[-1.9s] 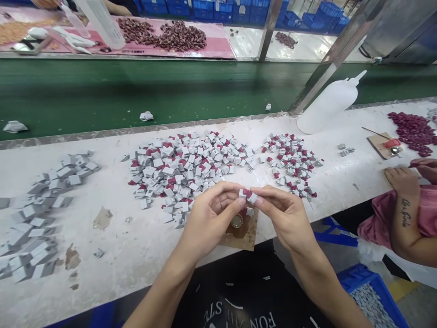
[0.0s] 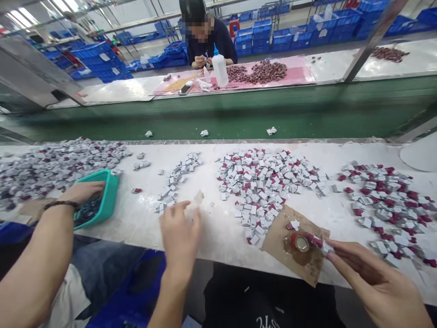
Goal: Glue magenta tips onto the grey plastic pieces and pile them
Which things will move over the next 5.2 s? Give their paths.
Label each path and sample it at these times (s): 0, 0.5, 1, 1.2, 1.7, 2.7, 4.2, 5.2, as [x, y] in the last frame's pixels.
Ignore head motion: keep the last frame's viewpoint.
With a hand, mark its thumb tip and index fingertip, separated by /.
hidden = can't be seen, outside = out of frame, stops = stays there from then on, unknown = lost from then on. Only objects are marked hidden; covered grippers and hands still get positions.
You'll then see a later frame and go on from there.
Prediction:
magenta-tipped grey piece: [324, 246] [321, 243] [322, 239] [334, 227] [345, 219] [296, 122] [275, 132] [275, 132]
grey plastic piece: hidden [187, 211] [246, 212] [294, 212] [334, 214] [294, 122] [273, 133] [273, 133]
magenta-tipped grey piece: hidden hidden hidden hidden hidden [350, 127] [313, 238] [344, 210]
grey plastic piece: hidden hidden hidden hidden hidden hidden [229, 212] [328, 206]
left hand: [198, 209]/[195, 205] [183, 210]/[177, 213] unknown
right hand: [327, 253]/[322, 244] [323, 251]/[316, 245] [318, 246]/[312, 240] [328, 233]/[324, 224] [326, 222]/[322, 214] [338, 125]/[337, 124] [316, 248]/[307, 240] [334, 216]/[327, 208]

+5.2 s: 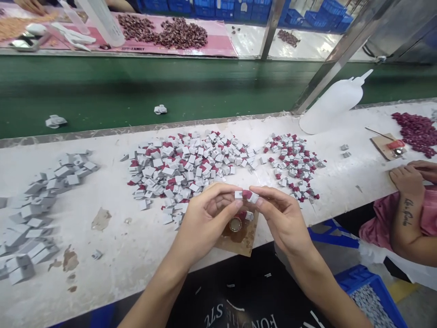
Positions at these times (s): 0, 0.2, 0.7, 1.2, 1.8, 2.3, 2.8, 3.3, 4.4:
magenta-tipped grey piece: [251, 196] [249, 197] [224, 112] [210, 107] [169, 105] stops
grey plastic piece: [238, 195] [240, 196] [222, 113] [208, 108] [166, 107] stops
magenta-tipped grey piece: hidden hidden hidden hidden [284, 100] [284, 100] [267, 118] [227, 157] [236, 241]
grey plastic piece: hidden hidden hidden hidden hidden hidden [134, 224] [185, 193] [214, 222]
left hand: [245, 199]/[247, 194] [243, 201]/[246, 198] [222, 115]/[223, 115] [209, 101]/[208, 98] [44, 258]/[33, 254] unknown
right hand: [254, 197]/[249, 190] [248, 199]/[242, 193] [277, 156]/[276, 146] [270, 142]/[261, 138] [271, 144]/[268, 146] [268, 143]/[263, 139] unknown

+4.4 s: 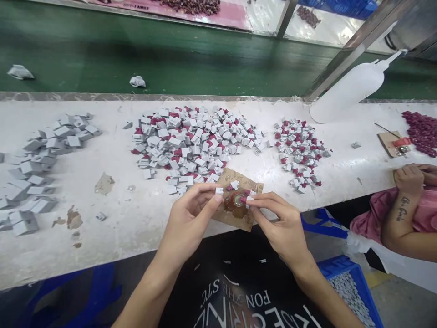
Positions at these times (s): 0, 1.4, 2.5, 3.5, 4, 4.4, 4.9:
magenta-tipped grey piece: [247, 200] [216, 73] [142, 55] stops
grey plastic piece: [219, 192] [213, 77] [139, 58] stops
magenta-tipped grey piece: hidden [284, 130] [238, 202] [244, 203] [266, 177] [265, 169] [226, 58]
grey plastic piece: hidden hidden [58, 195] [148, 194] [250, 172] [257, 165] [222, 60]
magenta-tipped grey piece: hidden hidden [281, 70] [281, 70] [281, 70] [281, 70] [251, 85]
left hand: [226, 192]/[223, 189] [214, 68]/[215, 77] [151, 197]/[153, 190] [168, 197]/[164, 193] [249, 179]/[244, 177] [253, 176]/[251, 174] [216, 103]/[216, 97]
right hand: [252, 205]/[245, 204] [281, 137]/[279, 134] [247, 204]/[244, 198] [250, 208]/[243, 206] [262, 184]/[257, 174] [254, 181]/[249, 171] [250, 92]/[247, 86]

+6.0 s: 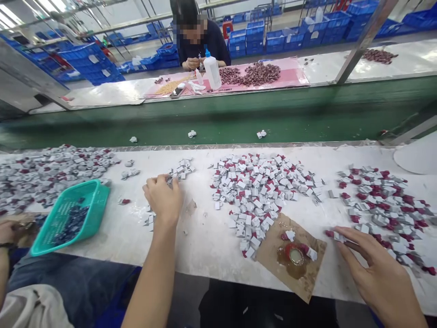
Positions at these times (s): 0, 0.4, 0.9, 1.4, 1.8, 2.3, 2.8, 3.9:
magenta-tipped grey piece: [334, 235] [334, 237] [331, 254] [329, 260] [342, 242] [320, 217] [291, 134] [251, 153]
grey plastic piece: hidden [187, 183] [216, 211] [282, 227] [315, 230] [301, 214] [288, 134] [250, 154]
magenta-tipped grey piece: hidden [380, 147] [380, 147] [380, 147] [380, 147] [380, 147] [321, 132] [326, 179]
left hand: [174, 178]/[173, 178] [192, 186]/[188, 189] [224, 216]/[217, 210] [287, 232]/[281, 224] [315, 233]/[312, 226] [303, 218]/[304, 214] [283, 140]/[286, 135] [321, 175]/[318, 172]
right hand: [337, 241]/[330, 229] [342, 240]/[328, 233] [335, 259]/[325, 253] [322, 257]/[311, 252] [329, 238]/[322, 232] [309, 219]/[301, 215] [320, 134]/[318, 131] [317, 183]/[323, 178]

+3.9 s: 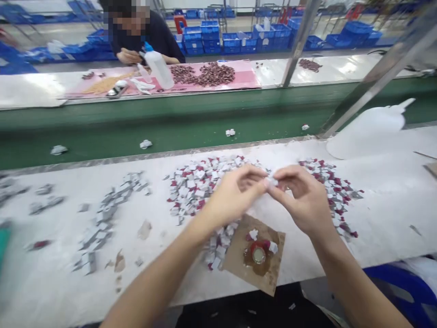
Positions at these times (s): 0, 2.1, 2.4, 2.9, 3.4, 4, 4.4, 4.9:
magenta-tipped grey piece: [271, 182] [268, 266] [268, 271] [287, 264] [278, 255] [224, 159] [238, 132] [204, 148]
grey plastic piece: hidden hidden [226, 264] [271, 262] [269, 253] [221, 161] [236, 132] [202, 150]
magenta-tipped grey piece: [305, 127] [305, 127] [305, 127] [305, 127] [305, 127] [239, 135] [262, 151] [284, 223]
right hand: [267, 186]/[271, 180] [276, 262]/[270, 255] [275, 262]/[269, 257] [283, 239]/[279, 229] [275, 236]/[270, 228] [240, 138]/[233, 130] [256, 145]/[257, 151] [287, 223]/[284, 217]

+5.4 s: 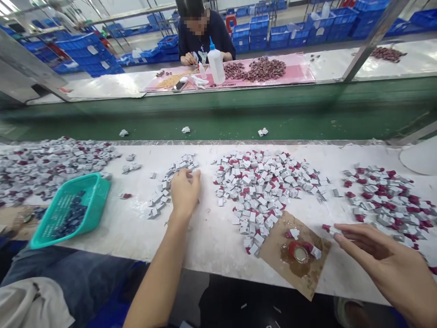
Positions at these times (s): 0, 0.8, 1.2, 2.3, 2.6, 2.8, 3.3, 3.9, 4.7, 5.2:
magenta-tipped grey piece: [331, 230] [321, 254] [349, 239] [320, 151] [284, 130] [281, 128] [254, 143] stops
grey plastic piece: hidden [224, 194] [322, 228] [320, 152] [283, 131] [280, 129] [251, 144] stops
magenta-tipped grey piece: hidden hidden hidden [358, 193] [357, 197] [340, 209] [327, 217] [321, 236] [315, 257] [336, 237]
grey plastic piece: hidden hidden hidden hidden hidden hidden hidden [199, 173] [219, 204] [310, 228]
left hand: [196, 173]/[194, 175] [216, 191]/[212, 191] [283, 222]/[276, 210] [297, 155]/[299, 151] [287, 117]/[279, 112] [276, 126]/[269, 121] [199, 180]/[197, 173] [205, 173]/[204, 172] [222, 206]/[218, 203] [320, 236]/[318, 227]
right hand: [333, 236]/[334, 231] [318, 257]/[311, 252] [333, 238]/[328, 226] [351, 190]/[349, 185] [346, 199]/[344, 195] [335, 207]/[337, 207] [331, 225]/[329, 220] [327, 241]/[321, 235] [322, 263]/[312, 257] [339, 241]/[331, 230]

